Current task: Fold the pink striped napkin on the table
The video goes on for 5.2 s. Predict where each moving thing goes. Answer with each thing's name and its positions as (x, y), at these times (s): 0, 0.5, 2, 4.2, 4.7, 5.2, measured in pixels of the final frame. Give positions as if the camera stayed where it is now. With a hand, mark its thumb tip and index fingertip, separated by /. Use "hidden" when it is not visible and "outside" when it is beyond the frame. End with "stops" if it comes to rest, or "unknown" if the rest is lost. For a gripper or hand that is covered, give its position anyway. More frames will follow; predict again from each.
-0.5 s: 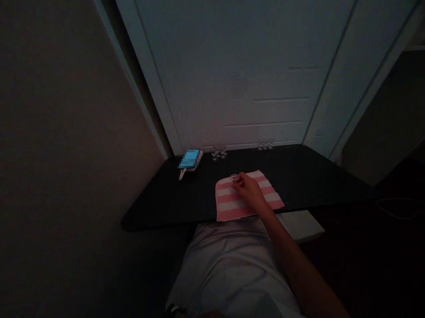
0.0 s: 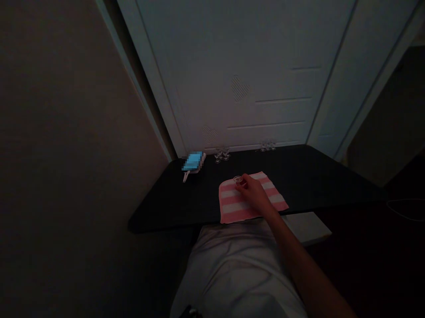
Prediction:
small clear stemmed glass: (238, 183) (239, 182) (268, 175) (230, 191) stops
right hand: (238, 186)/(239, 185) (238, 186)/(239, 185) (265, 178)/(265, 179) unknown

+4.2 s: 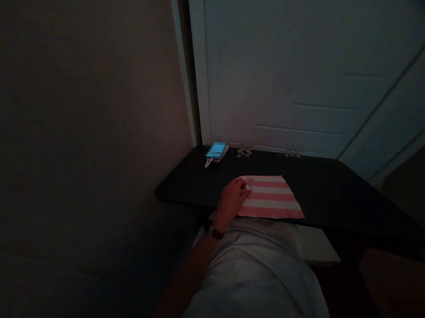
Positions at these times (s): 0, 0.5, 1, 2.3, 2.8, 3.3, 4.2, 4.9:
small clear stemmed glass: (248, 186) (248, 184) (247, 185) (267, 186) (245, 186) (269, 187) (255, 193) (251, 193)
left hand: (249, 192)/(248, 188) (249, 192)/(248, 188) (247, 192)/(248, 188) (240, 191)/(244, 187) stops

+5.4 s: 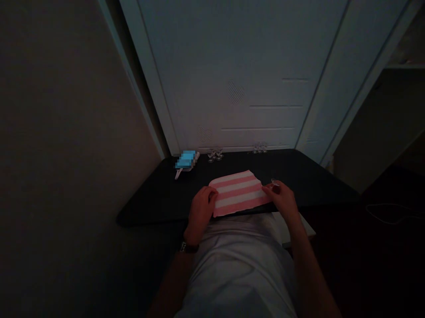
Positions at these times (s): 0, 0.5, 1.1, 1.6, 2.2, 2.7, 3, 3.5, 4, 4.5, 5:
small clear stemmed glass: (273, 187) (265, 184) (247, 195) (268, 168) (236, 172) (264, 176) (222, 182) (251, 174) (222, 184) (222, 175) (216, 180)
left hand: (216, 194)/(219, 193) (229, 219)/(230, 211) (217, 192)/(218, 191) (209, 173)/(209, 170) (214, 190)/(217, 184) (214, 191)/(217, 188) (214, 192)/(218, 188) (212, 192)/(216, 187) (214, 192)/(217, 190) (213, 192)/(214, 186) (212, 192)/(214, 187)
right hand: (266, 187)/(267, 187) (258, 187)/(259, 190) (242, 204)/(239, 201) (259, 174)/(251, 175) (232, 178)/(232, 179) (260, 179)/(259, 176) (220, 186)/(220, 184) (247, 177)/(247, 175) (223, 189)/(222, 185) (222, 180)/(221, 176) (213, 184)/(212, 181)

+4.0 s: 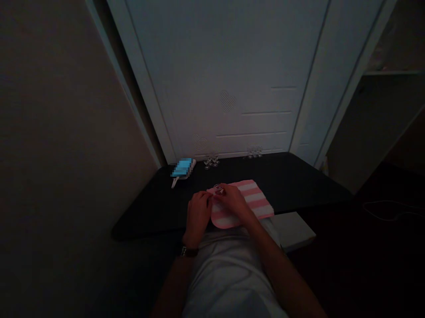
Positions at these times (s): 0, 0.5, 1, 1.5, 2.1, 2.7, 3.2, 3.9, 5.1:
small clear stemmed glass: (220, 190) (219, 182) (213, 187) (243, 181) (218, 195) (258, 184) (214, 191) (264, 182) (219, 193)
right hand: (221, 196)/(219, 191) (219, 186)/(218, 183) (210, 191)/(210, 187) (239, 185)/(238, 181) (214, 200)/(213, 196) (252, 189)/(252, 187) (214, 193)/(210, 192) (259, 182)/(257, 182) (218, 193)/(217, 193)

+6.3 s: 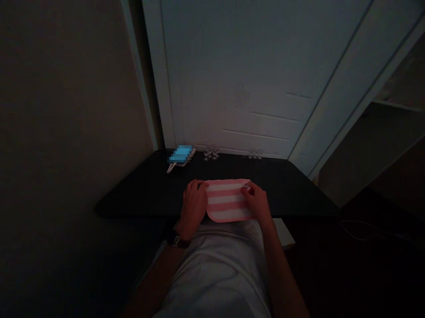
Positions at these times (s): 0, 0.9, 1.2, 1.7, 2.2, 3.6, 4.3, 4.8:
pink and white striped napkin: (233, 200) (232, 191) stops
small clear stemmed glass: (247, 188) (234, 185) (219, 191) (244, 188) (255, 187) (234, 193) (237, 188) (223, 187)
left hand: (205, 192)/(210, 186) (208, 194)/(212, 192) (210, 194)/(212, 191) (209, 195)/(214, 192) (211, 195)/(214, 192) (211, 196)/(215, 193) (210, 196)/(215, 196) (209, 196)/(214, 192)
right hand: (244, 190)/(242, 188) (230, 185)/(229, 186) (214, 193)/(213, 191) (240, 189)/(239, 186) (252, 189)/(250, 187) (230, 196)/(230, 193) (235, 190)/(235, 185) (215, 193)/(218, 191)

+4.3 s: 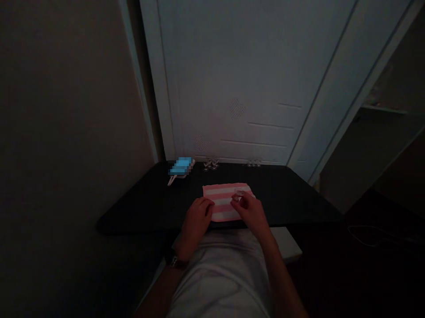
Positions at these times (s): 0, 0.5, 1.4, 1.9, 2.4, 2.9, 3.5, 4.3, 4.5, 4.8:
pink and white striped napkin: (230, 201) (230, 201) (230, 201) (230, 201) (230, 201) (230, 201) (232, 201) (235, 202) (232, 202) (228, 215)
small clear stemmed glass: (238, 198) (225, 197) (221, 205) (257, 200) (259, 200) (269, 197) (256, 208) (286, 178) (261, 168) (253, 178)
left hand: (212, 206)/(216, 206) (211, 206)/(215, 202) (212, 207)/(218, 203) (211, 208)/(219, 204) (223, 215)/(225, 210) (225, 218)/(227, 216) (227, 228)/(229, 214) (220, 186)/(224, 180) (215, 177)/(218, 168) (215, 199)/(221, 193)
right hand: (236, 199)/(235, 195) (217, 204)/(220, 201) (220, 212)/(218, 204) (253, 207)/(252, 202) (255, 205)/(253, 202) (266, 196)/(263, 199) (256, 211)/(252, 217) (284, 179)/(271, 184) (260, 172)/(254, 173) unknown

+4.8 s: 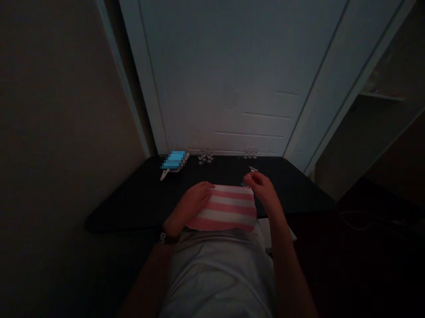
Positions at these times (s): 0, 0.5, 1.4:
small clear stemmed glass: (248, 170) (240, 182) (249, 187)
left hand: (209, 193)/(215, 187) (211, 196)/(214, 190) (201, 195)/(206, 190)

